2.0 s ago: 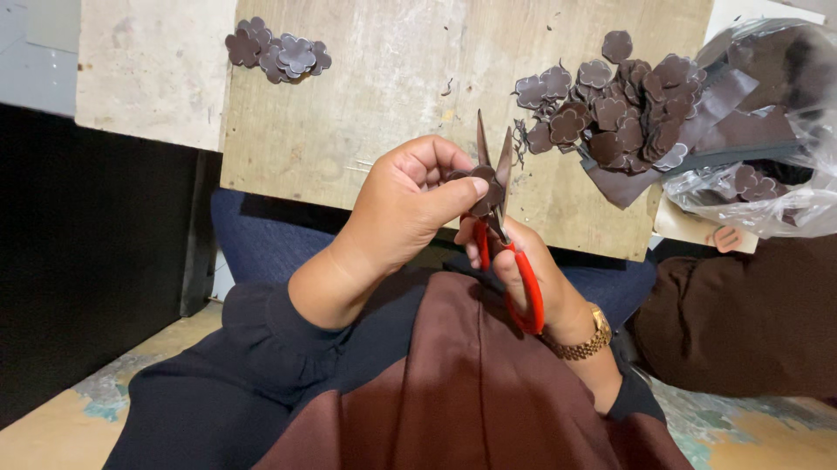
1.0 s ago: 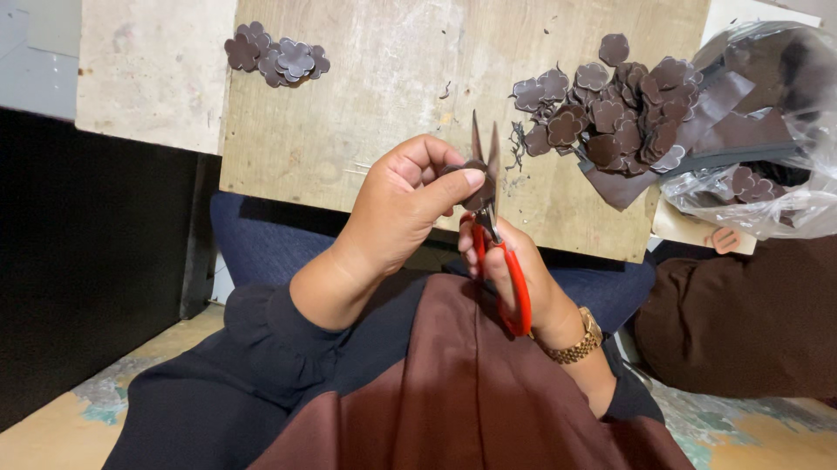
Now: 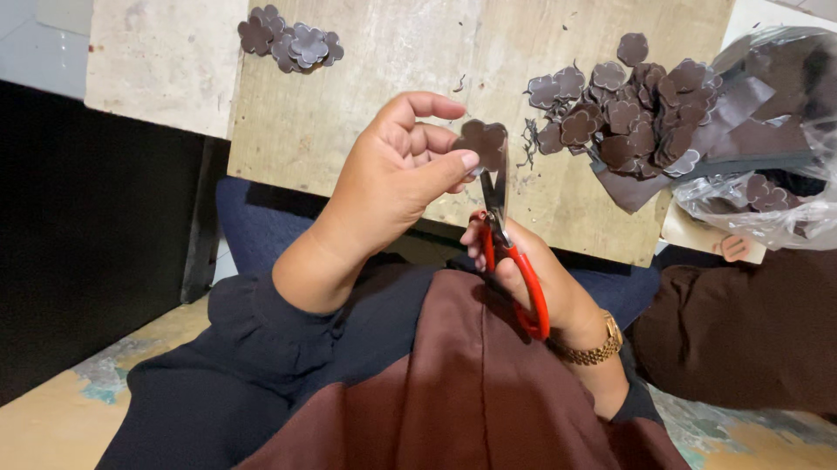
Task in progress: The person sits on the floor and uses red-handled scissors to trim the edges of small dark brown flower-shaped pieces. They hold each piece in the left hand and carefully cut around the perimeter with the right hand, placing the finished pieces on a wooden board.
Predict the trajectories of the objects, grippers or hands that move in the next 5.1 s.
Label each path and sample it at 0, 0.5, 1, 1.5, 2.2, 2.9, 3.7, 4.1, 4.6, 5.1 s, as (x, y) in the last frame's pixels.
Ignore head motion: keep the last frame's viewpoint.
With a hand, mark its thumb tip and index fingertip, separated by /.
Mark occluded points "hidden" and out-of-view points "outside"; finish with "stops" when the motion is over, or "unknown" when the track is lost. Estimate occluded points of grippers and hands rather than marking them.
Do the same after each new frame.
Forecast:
red-handled scissors: (497, 228) (496, 231) (497, 229) (496, 228) (493, 222) (491, 219) (490, 217) (567, 176) (594, 161) (569, 171)
dark brown flower-shaped piece: (480, 145) (496, 163) (498, 166) (497, 162) (496, 160) (493, 156) (479, 135) (484, 145) (492, 163) (485, 157)
left hand: (468, 158)/(463, 110) (481, 177)/(455, 107) (478, 179)/(454, 111) (476, 178)/(455, 106) (474, 170)/(448, 101) (475, 169)/(450, 108) (462, 151)/(440, 98) (467, 162)/(455, 111) (472, 176)/(467, 129) (476, 172)/(471, 134)
right hand: (507, 268)/(467, 221) (511, 274)/(466, 237) (511, 270)/(467, 251) (515, 266)/(467, 242) (513, 259)/(474, 257) (509, 253)/(460, 242) (502, 259)/(463, 226) (508, 208)/(522, 194) (500, 198)/(532, 180) (493, 192)/(526, 173)

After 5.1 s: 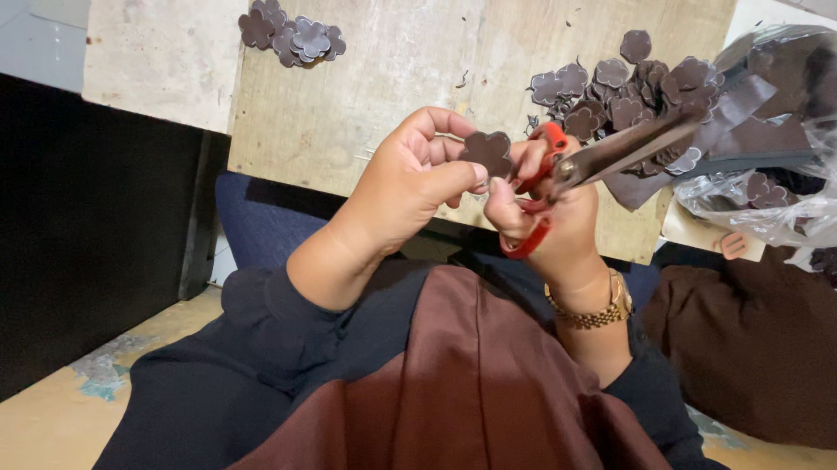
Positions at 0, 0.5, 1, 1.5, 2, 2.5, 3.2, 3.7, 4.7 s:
red-handled scissors: (570, 170) (592, 160) (550, 153) (501, 198) (507, 198) (506, 196) (504, 195) (502, 194) (564, 155)
dark brown flower-shaped piece: (487, 155) (491, 153) (482, 117) (480, 117) (487, 122) (492, 132) (492, 134) (492, 134) (486, 140)
left hand: (477, 170)/(473, 132) (481, 167)/(476, 128) (474, 139)/(456, 105) (470, 137)/(455, 99) (477, 144)/(459, 106) (486, 152)/(462, 110) (483, 154)/(459, 113) (481, 153)/(463, 118) (481, 152)/(476, 137)
right hand: (494, 190)/(528, 172) (502, 188)/(534, 172) (490, 201)/(510, 176) (481, 238)/(469, 198) (504, 237)/(474, 188) (485, 230)/(474, 207) (501, 227)/(470, 206) (492, 224)/(472, 212) (507, 188)/(510, 195)

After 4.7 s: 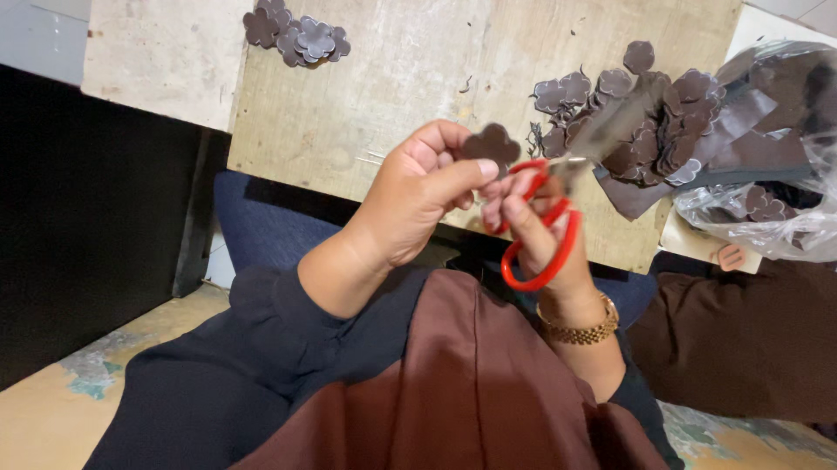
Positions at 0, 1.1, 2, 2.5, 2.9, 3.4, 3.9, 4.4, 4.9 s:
red-handled scissors: (568, 166) (637, 164) (534, 183) (501, 211) (501, 212) (500, 214) (507, 210) (496, 211) (501, 216)
dark brown flower-shaped piece: (490, 149) (497, 160) (483, 134) (470, 134) (472, 142) (475, 146) (457, 131) (464, 142) (477, 145)
left hand: (484, 161)/(480, 145) (497, 165)/(511, 165) (477, 154)/(476, 113) (470, 157)/(451, 99) (472, 165)/(454, 104) (473, 165)/(459, 110) (459, 138)/(456, 123) (473, 155)/(473, 140) (477, 161)/(471, 124)
right hand: (509, 197)/(511, 204) (538, 172)/(569, 173) (498, 224)/(509, 200) (525, 265)/(474, 226) (521, 265)/(475, 223) (511, 264)/(482, 239) (528, 259)/(476, 210) (514, 266)/(469, 208) (522, 266)/(471, 218)

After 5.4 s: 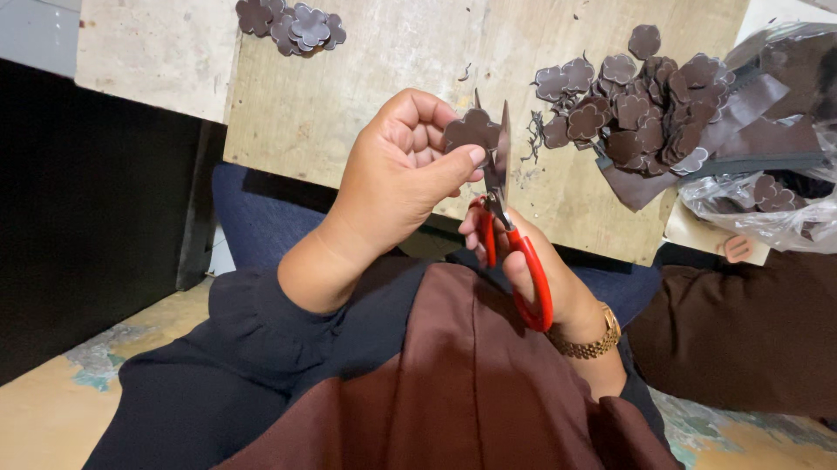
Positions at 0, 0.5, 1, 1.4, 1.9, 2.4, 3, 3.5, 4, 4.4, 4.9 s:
dark brown flower-shaped piece: (472, 136) (476, 139) (475, 141) (475, 145) (475, 146) (475, 152) (476, 151) (480, 153) (476, 156) (480, 158) (483, 159)
left hand: (473, 152)/(460, 123) (477, 155)/(460, 131) (477, 155)/(460, 131) (476, 161)/(459, 137) (475, 160)/(463, 129) (475, 171)/(466, 127) (477, 162)/(460, 133) (477, 159)/(469, 155) (474, 165)/(466, 164) (482, 167)/(477, 163) (483, 168)/(480, 163)
right hand: (519, 259)/(468, 207) (512, 264)/(465, 200) (517, 264)/(466, 227) (517, 263)/(473, 235) (508, 260)/(481, 245) (517, 262)/(463, 227) (517, 258)/(472, 242) (519, 262)/(460, 211) stops

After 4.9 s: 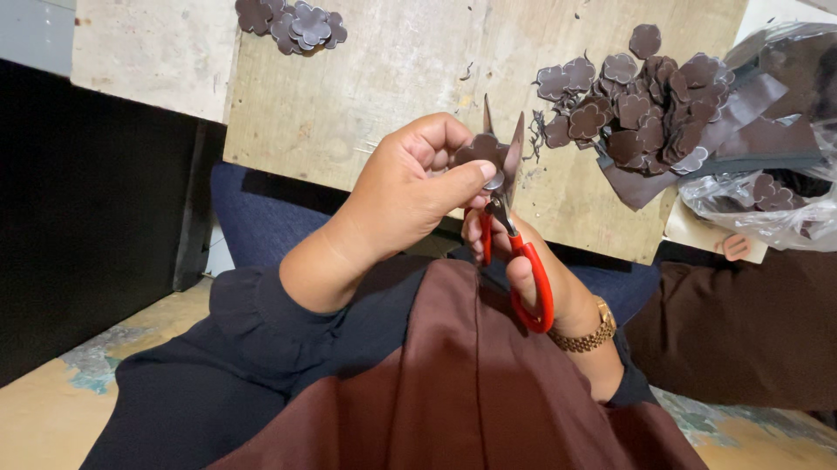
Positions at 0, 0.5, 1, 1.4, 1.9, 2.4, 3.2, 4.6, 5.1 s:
dark brown flower-shaped piece: (483, 159) (479, 157) (486, 160) (480, 161) (492, 165) (488, 168) (479, 178) (469, 164) (460, 161)
left hand: (483, 168)/(480, 163) (482, 167)/(481, 159) (481, 169)/(480, 165) (480, 168)/(482, 162) (484, 171)/(485, 168) (487, 173)/(488, 171) (481, 176)/(479, 172) (474, 155)/(477, 155) (467, 153)/(470, 151)
right hand: (526, 270)/(464, 207) (521, 268)/(462, 217) (539, 274)/(457, 226) (509, 281)/(465, 207) (538, 283)/(455, 228) (523, 284)/(461, 214) (511, 269)/(461, 227) (500, 242)/(470, 241) (495, 239)/(471, 241)

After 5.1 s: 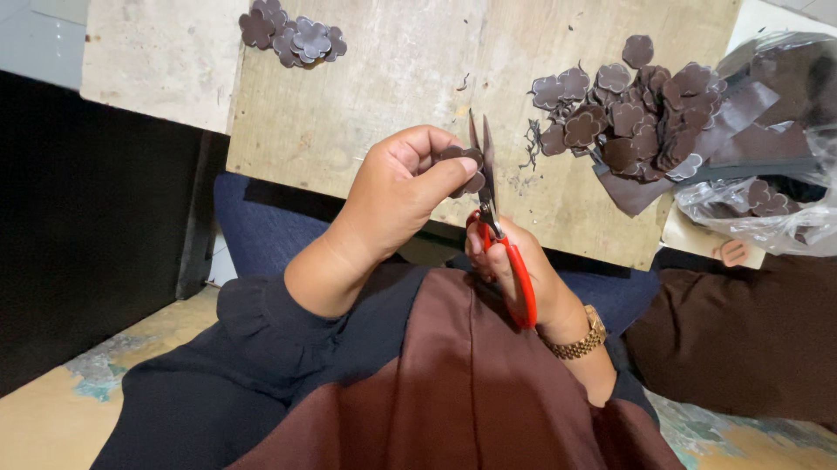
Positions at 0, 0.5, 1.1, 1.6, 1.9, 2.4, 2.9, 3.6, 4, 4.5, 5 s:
right hand: (497, 248)/(472, 250) (505, 254)/(461, 241) (501, 248)/(468, 251) (507, 267)/(457, 237) (506, 261)/(465, 252) (499, 251)/(471, 257) (495, 248)/(465, 252) (496, 250)/(465, 252) (493, 246)/(457, 252) (492, 248)/(453, 246) (494, 250)/(462, 251)

